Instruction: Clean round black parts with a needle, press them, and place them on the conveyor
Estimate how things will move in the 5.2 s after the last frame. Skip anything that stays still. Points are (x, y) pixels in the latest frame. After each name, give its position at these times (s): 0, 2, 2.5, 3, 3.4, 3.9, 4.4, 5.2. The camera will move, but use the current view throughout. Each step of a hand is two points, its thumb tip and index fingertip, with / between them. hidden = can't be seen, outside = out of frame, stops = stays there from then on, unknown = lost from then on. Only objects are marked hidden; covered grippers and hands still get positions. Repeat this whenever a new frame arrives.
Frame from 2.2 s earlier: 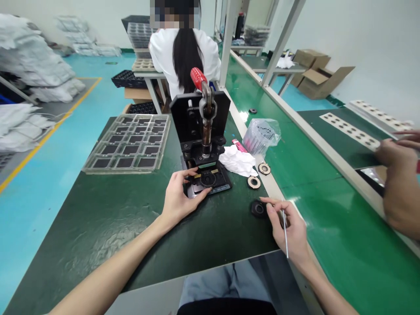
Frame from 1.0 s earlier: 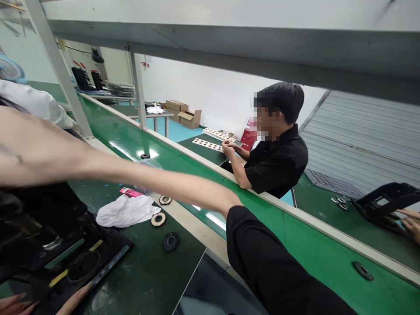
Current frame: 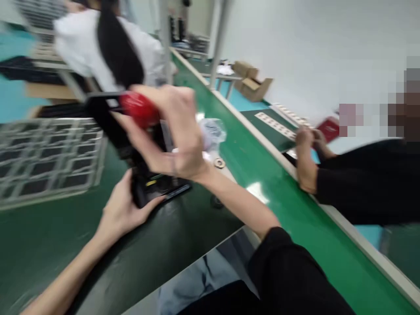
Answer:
thin metal needle: (175, 166) (206, 197) (276, 160) (273, 167) (254, 206) (186, 169) (178, 169) (181, 166)
press lever with red handle: (139, 108) (122, 81) stops
round black part: hidden (192, 179) (277, 153) (279, 156) (282, 162) hidden hidden hidden
round black part: (217, 201) (217, 201) (217, 201) (217, 201) (219, 199) (183, 207) (185, 220) (184, 221)
right hand: (125, 125)/(128, 104) (191, 184)/(197, 178) (273, 155)/(274, 155) (269, 155)/(266, 153) (230, 192)/(227, 189) (165, 177)/(168, 177) (164, 177)/(167, 178) (163, 179)/(165, 184)

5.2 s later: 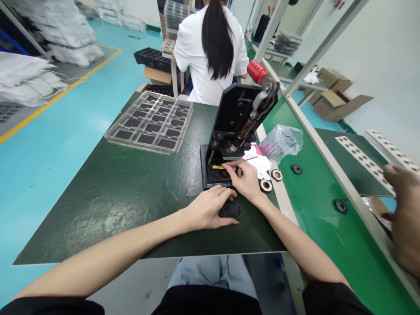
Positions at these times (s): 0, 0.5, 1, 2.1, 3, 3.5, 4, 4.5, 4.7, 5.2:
thin metal needle: (245, 160) (275, 181) (258, 197) (251, 182) (284, 199) (258, 200) (260, 200) (252, 196) (243, 199) (264, 191)
left hand: (235, 224)/(234, 200) (235, 225)/(233, 200) (235, 224)/(228, 202) (235, 210)/(223, 198) (235, 222)/(232, 203) (235, 223)/(232, 204) (235, 223)/(232, 204) (236, 222)/(230, 203) (235, 221)/(229, 202) (234, 219)/(228, 201)
right hand: (225, 165)/(224, 170) (243, 186)/(242, 191) (237, 200)/(236, 205) (241, 183)/(241, 192) (280, 197)/(266, 201) (261, 194)/(253, 204) (256, 199)/(250, 206) (242, 198)/(237, 204) (239, 201)/(235, 209) (263, 187)/(252, 196)

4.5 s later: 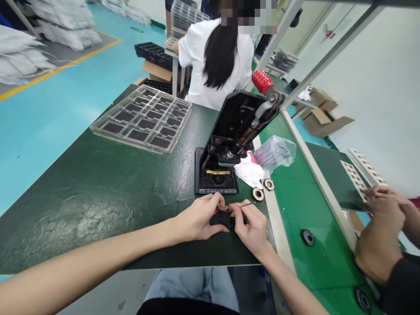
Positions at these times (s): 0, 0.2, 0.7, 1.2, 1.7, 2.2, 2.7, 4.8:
thin metal needle: (244, 205) (235, 207) (257, 200) (349, 279) (330, 254) (286, 217) hidden hidden
press lever with red handle: (262, 82) (262, 82) (262, 82) (262, 82) (262, 82) (262, 82) (265, 68) hidden
round black part: (224, 219) (221, 219) (221, 217) (219, 212) (214, 176) (217, 177) (218, 179) hidden
round black part: (308, 237) (308, 237) (308, 237) (308, 237) (308, 248) (257, 225) stops
left hand: (225, 231)/(221, 210) (225, 229)/(221, 210) (224, 227)/(219, 208) (226, 221)/(218, 205) (217, 183)/(206, 169) (220, 187)/(210, 169) (218, 189)/(198, 164) unknown
right hand: (235, 207)/(228, 212) (231, 209)/(226, 217) (256, 196)/(244, 205) (340, 271)/(333, 258) (303, 250)/(305, 248) (265, 220)/(270, 205) (260, 51)/(278, 73) (202, 166)/(214, 170)

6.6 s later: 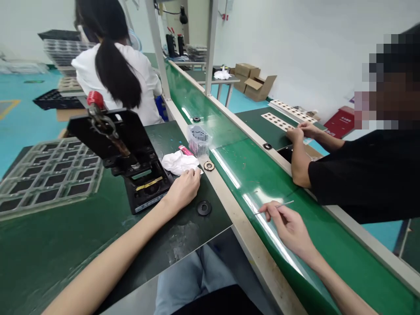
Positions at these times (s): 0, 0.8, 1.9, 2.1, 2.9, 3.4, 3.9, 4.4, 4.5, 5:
thin metal needle: (274, 207) (171, 173) (199, 182) (203, 195) (204, 200) (204, 201) (195, 207) (195, 201) (208, 187) (186, 195)
round black part with copper ring: (196, 178) (187, 218) (184, 220) (182, 221) (183, 220) (183, 220) (183, 221) (183, 220) (183, 220) (180, 218)
left hand: (195, 180)/(198, 178) (188, 222)/(188, 213) (189, 229)/(182, 207) (189, 230)/(181, 207) (187, 228)/(181, 209) (188, 229)/(181, 209) (187, 229)/(180, 209) (187, 229)/(180, 208) (188, 228)/(180, 208) (186, 226)/(177, 203)
right hand: (266, 206)/(261, 216) (165, 178)/(160, 181) (184, 192)/(187, 194) (191, 204)/(194, 209) (192, 208)/(191, 213) (193, 209)/(191, 213) (188, 211)/(189, 219) (191, 204)/(196, 211) (196, 196)/(200, 202) (193, 212)/(183, 195)

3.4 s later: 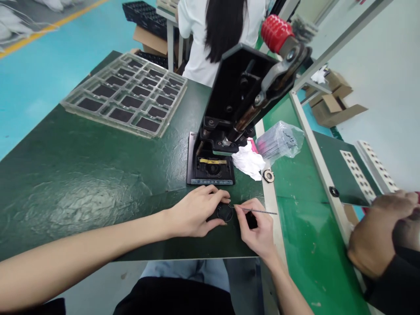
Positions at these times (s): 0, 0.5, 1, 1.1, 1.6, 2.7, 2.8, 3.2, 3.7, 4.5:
thin metal needle: (257, 211) (245, 210) (245, 202) (269, 199) (248, 195) (250, 220) (252, 219) (249, 209) (253, 205) (242, 205)
left hand: (223, 223)/(228, 202) (222, 222)/(227, 201) (222, 222)/(227, 199) (223, 222)/(227, 199) (222, 219)/(226, 193) (222, 216)/(226, 194) (222, 215)/(226, 194) (222, 216)/(226, 197) (220, 217)/(227, 200) (219, 215)/(226, 199)
right hand: (238, 209)/(236, 212) (234, 208)/(235, 218) (239, 203)/(240, 212) (250, 199)/(248, 206) (243, 215)/(253, 198) (244, 214)/(236, 211) (245, 213)/(237, 209) (241, 207)/(234, 203) (239, 203)/(233, 205) (233, 202)/(229, 206)

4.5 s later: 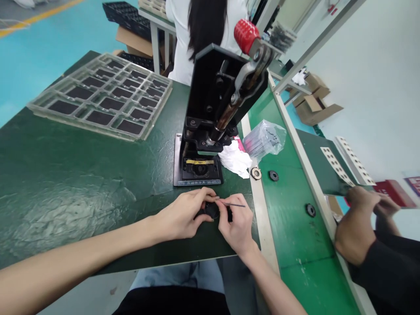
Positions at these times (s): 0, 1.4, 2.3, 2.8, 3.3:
thin metal needle: (231, 204) (245, 216) (279, 207) (259, 191) (237, 172)
press lever with red handle: (247, 36) (247, 36) (247, 36) (245, 89) (244, 145)
round black part with copper ring: (211, 210) (211, 209) (200, 168) stops
left hand: (208, 216)/(216, 199) (212, 219)/(215, 200) (203, 177)/(191, 160) (206, 181)/(183, 158) (206, 181)/(180, 159)
right hand: (222, 202)/(218, 207) (236, 200)/(228, 194) (280, 190)/(301, 160) unknown

